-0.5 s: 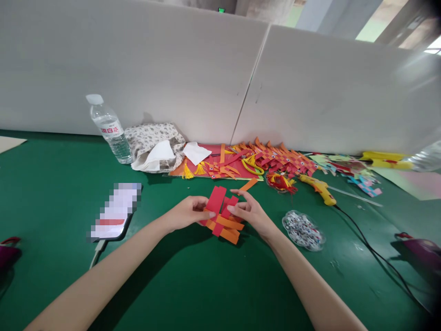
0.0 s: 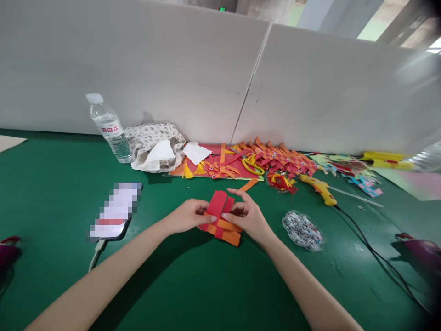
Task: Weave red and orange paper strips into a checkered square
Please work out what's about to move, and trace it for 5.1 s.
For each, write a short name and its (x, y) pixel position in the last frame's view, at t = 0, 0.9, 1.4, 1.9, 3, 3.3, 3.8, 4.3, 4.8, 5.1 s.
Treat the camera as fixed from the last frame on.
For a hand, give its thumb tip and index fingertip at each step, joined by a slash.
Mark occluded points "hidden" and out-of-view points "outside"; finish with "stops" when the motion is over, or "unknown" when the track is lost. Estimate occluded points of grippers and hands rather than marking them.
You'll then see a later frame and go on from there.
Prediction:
red and orange woven paper piece: (222, 219) (211, 202) (211, 206) (211, 204) (211, 205) (211, 207) (209, 211) stops
orange paper strip: (248, 186) (249, 185) (237, 190) (237, 192) (237, 196) (237, 197) (236, 198) (237, 194) stops
left hand: (218, 219)/(219, 218) (207, 204)/(212, 200) (199, 218)/(210, 207) (206, 215)/(215, 210) (204, 209)/(209, 208) (204, 214)/(211, 215) (208, 215)/(204, 204) (208, 226)/(199, 216) stops
right hand: (223, 214)/(228, 191) (239, 197)/(244, 186) (234, 202)/(231, 195) (217, 218)/(210, 209) (234, 203)/(230, 191) (237, 202)/(235, 198) (243, 203)/(236, 194) (223, 211)/(228, 210) (225, 211)/(222, 209) (223, 211)/(220, 211)

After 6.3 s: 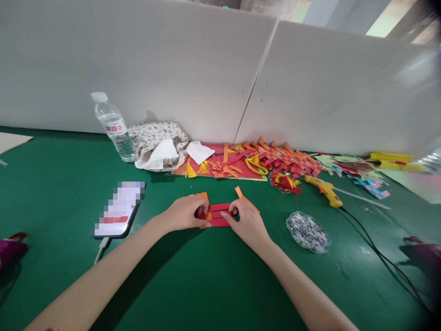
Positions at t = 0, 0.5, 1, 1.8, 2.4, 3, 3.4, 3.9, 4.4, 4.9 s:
orange paper strip: (241, 195) (241, 195) (241, 195) (241, 199) (235, 195) (241, 215) (243, 218) (219, 212) (220, 204) (228, 221)
left hand: (212, 226)/(203, 216) (213, 225)/(203, 217) (213, 227)/(204, 217) (210, 216)/(203, 216) stops
right hand: (225, 212)/(231, 214) (226, 210)/(221, 208) (219, 231)/(215, 202) (244, 202)/(249, 207) (239, 202)/(237, 204) (240, 204)/(239, 210) (245, 215)/(231, 201) (229, 211)/(223, 211) (222, 219)/(211, 212) (223, 222)/(217, 200)

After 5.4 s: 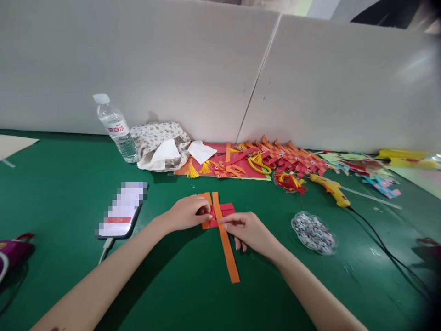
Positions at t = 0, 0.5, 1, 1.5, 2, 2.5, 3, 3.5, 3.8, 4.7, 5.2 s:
red and orange woven paper piece: (213, 214) (213, 215) (211, 214) (212, 216) (213, 215) (214, 211) (215, 212) (222, 230) (220, 230) stops
orange paper strip: (225, 237) (225, 241) (224, 239) (221, 239) (221, 238) (217, 237) (223, 230) (224, 233) (219, 231) (222, 209) (221, 206)
left hand: (213, 216)/(205, 217) (212, 216)/(206, 216) (214, 214)/(206, 217) (209, 216)/(213, 215) (210, 233)/(215, 217) (208, 223)/(214, 221) (210, 223)/(212, 222) (219, 220)/(217, 215) (212, 221)/(210, 216) (209, 217)/(216, 216) (214, 223)/(216, 215)
right hand: (223, 225)/(218, 223) (222, 221)/(216, 211) (220, 221)/(212, 208) (220, 221)/(216, 202) (230, 224)/(219, 221) (226, 228)/(219, 217) (228, 216)/(220, 216) (229, 215)/(227, 216) (229, 217)/(225, 203) (230, 220)/(239, 221) (232, 214)/(237, 215)

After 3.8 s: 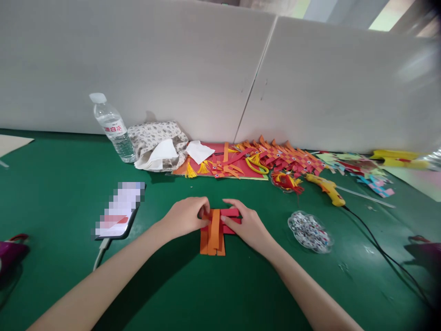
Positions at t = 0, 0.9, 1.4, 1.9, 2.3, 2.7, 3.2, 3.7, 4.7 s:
orange paper strip: (216, 230) (219, 208) (218, 206) stops
left hand: (208, 221)/(207, 215) (206, 217)/(213, 215) (211, 222)/(213, 214) (213, 222)/(215, 211) (213, 213)/(216, 213) (206, 210)/(215, 210) (208, 228)/(214, 222) (209, 228)/(213, 222) (217, 234)/(212, 222)
right hand: (226, 217)/(222, 203) (227, 219)/(236, 220) (229, 214)/(234, 215) (228, 209)/(225, 212) (224, 217)/(215, 218) (224, 230)/(232, 226) (225, 229)/(231, 225) (226, 226)/(234, 232) (215, 226)/(229, 235)

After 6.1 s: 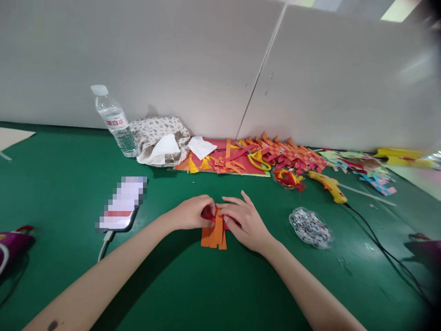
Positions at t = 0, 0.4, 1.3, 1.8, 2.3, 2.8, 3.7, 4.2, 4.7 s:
red and orange woven paper piece: (216, 225) (216, 225) (217, 225) (215, 225) (220, 227) (222, 228) (223, 229) (223, 230) (223, 236)
orange paper strip: (219, 227) (220, 230) (220, 234) (219, 235) (228, 237) (229, 238) (234, 235) (235, 230) (236, 238)
left hand: (213, 223)/(212, 216) (215, 224)/(213, 217) (216, 211)/(219, 205) (214, 216)/(214, 202) (218, 212)/(215, 207) (219, 214)/(223, 210) (222, 216)/(219, 218) (223, 223)/(216, 221) (224, 226)/(223, 224)
right hand: (230, 217)/(219, 219) (219, 223)/(224, 223) (234, 205)/(231, 197) (219, 223)/(223, 218) (226, 216)/(223, 217) (228, 209)/(223, 204) (228, 208)/(229, 200) (231, 208)/(232, 197) (227, 212)/(227, 202)

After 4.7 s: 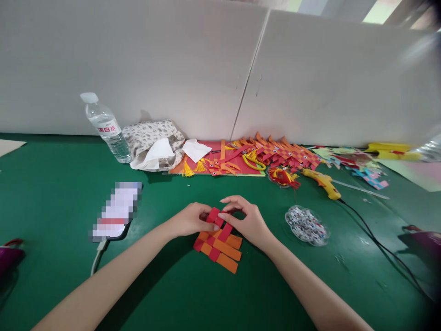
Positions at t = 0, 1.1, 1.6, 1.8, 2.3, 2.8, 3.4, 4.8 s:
red and orange woven paper piece: (218, 239) (215, 228) (217, 227) (213, 218) (214, 215) (218, 208) (220, 206) (215, 215)
orange paper strip: (232, 240) (227, 230) (228, 224) (226, 213) (227, 211) (230, 208) (232, 208) (229, 205)
left hand: (219, 229)/(218, 227) (220, 222)/(223, 216) (223, 217)/(219, 220) (219, 209)/(216, 211) (217, 205)/(214, 206) (214, 197)/(214, 201) (218, 210)/(218, 200) (217, 209)/(215, 207)
right hand: (221, 214)/(221, 204) (226, 211)/(226, 197) (224, 212)/(225, 195) (223, 214)/(223, 197) (224, 214)/(224, 196) (226, 208)/(226, 197) (226, 207)/(228, 196) (225, 211)/(229, 191)

